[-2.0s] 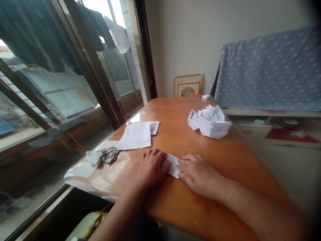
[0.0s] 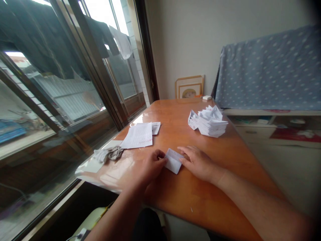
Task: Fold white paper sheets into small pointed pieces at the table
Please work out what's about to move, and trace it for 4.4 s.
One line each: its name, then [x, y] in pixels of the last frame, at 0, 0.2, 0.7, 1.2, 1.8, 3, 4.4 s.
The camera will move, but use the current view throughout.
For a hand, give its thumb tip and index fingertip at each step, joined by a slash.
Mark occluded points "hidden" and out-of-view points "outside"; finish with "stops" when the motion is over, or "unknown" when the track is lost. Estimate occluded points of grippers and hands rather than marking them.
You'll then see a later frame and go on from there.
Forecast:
small folded white paper: [174, 161] [174, 160] [173, 149] [176, 153] [178, 167] stops
left hand: [166, 159]/[165, 159] [168, 158]/[167, 158] [166, 153]/[167, 153] [170, 157]/[171, 158] [169, 171]/[171, 168] [171, 160]/[172, 160] [171, 162]/[177, 159]
right hand: [181, 158]/[176, 150] [180, 158]/[176, 154] [180, 152]/[176, 150] [183, 154]/[180, 155] [187, 172]/[184, 172] [185, 160]/[190, 165] [187, 161]/[191, 165]

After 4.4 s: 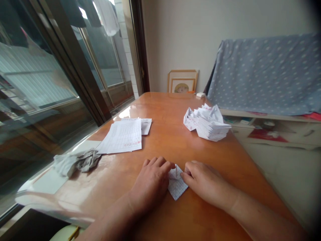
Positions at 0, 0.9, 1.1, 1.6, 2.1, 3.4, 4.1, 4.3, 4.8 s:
small folded white paper: [176, 182] [175, 184] [175, 184] [177, 182] [177, 183] [172, 183] [170, 181] [171, 183] [176, 183]
left hand: [166, 175]/[174, 171] [167, 177]/[178, 177] [170, 178]/[177, 177] [170, 179]/[177, 176] [171, 179]/[177, 177] [155, 175]/[159, 178] [159, 174]/[162, 174] [163, 176]/[167, 173] [166, 178]/[167, 178]
right hand: [185, 173]/[190, 178] [185, 189]/[180, 189] [184, 190]/[179, 188] [196, 188]/[191, 188] [189, 180]/[185, 184] [177, 188]/[166, 180] [170, 191]/[166, 182] [173, 191]/[170, 186] [189, 187]/[186, 188]

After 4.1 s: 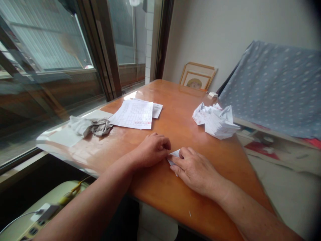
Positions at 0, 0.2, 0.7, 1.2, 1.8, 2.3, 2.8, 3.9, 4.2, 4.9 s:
small folded white paper: [175, 159] [175, 161] [180, 162] [180, 162] [180, 162] [181, 165] [188, 134] [186, 145] [184, 158] [183, 155]
left hand: [167, 151]/[169, 152] [170, 154]/[173, 152] [171, 156]/[173, 157] [173, 157]/[174, 153] [171, 158]/[171, 153] [175, 160]/[176, 156] [185, 138]/[180, 134] [175, 144]/[179, 145] [169, 156]/[176, 159] [173, 158]/[171, 159]
right hand: [174, 167]/[171, 160] [177, 167]/[174, 164] [192, 167]/[187, 168] [201, 166]/[204, 172] [194, 159]/[193, 160] [193, 160]/[192, 162] [202, 137]/[196, 136] [198, 150]/[195, 152] [194, 166]/[193, 167] [192, 162]/[191, 166]

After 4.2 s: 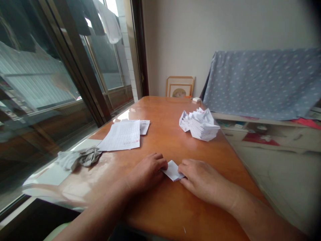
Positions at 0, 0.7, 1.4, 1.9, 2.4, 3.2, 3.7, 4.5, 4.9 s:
left hand: [159, 171]/[166, 173] [162, 172]/[161, 175] [164, 168]/[159, 171] [165, 168]/[160, 172] [166, 168]/[160, 170] [171, 171]/[176, 173] [168, 171]/[178, 171] [169, 172]/[177, 173] [167, 173]/[176, 173]
right hand: [184, 177]/[184, 177] [181, 173]/[181, 177] [179, 168]/[184, 172] [179, 168]/[184, 171] [179, 167]/[184, 171] [180, 168]/[184, 170] [185, 169]/[189, 171] [179, 184]/[176, 178] [181, 171]/[179, 175]

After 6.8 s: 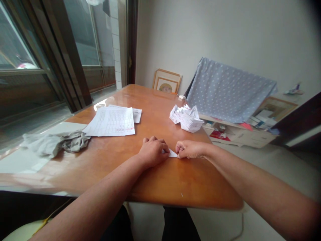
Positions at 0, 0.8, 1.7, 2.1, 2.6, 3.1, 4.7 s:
left hand: [168, 155]/[169, 154] [168, 155]/[168, 155] [160, 153]/[166, 151] [159, 152]/[162, 148] [164, 155]/[162, 156] [168, 157]/[164, 160] [165, 157]/[161, 160]
right hand: [181, 158]/[179, 157] [184, 157]/[179, 155] [172, 154]/[169, 153] [170, 152]/[170, 156] [171, 154]/[171, 158] [171, 155]/[170, 158] [171, 155]/[167, 156]

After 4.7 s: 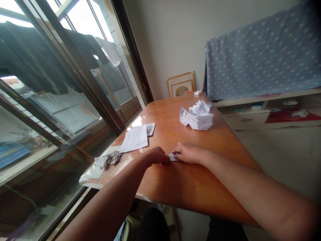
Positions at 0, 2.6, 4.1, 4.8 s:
left hand: [169, 162]/[167, 165] [164, 161]/[161, 165] [171, 158]/[170, 156] [168, 159]/[168, 154]

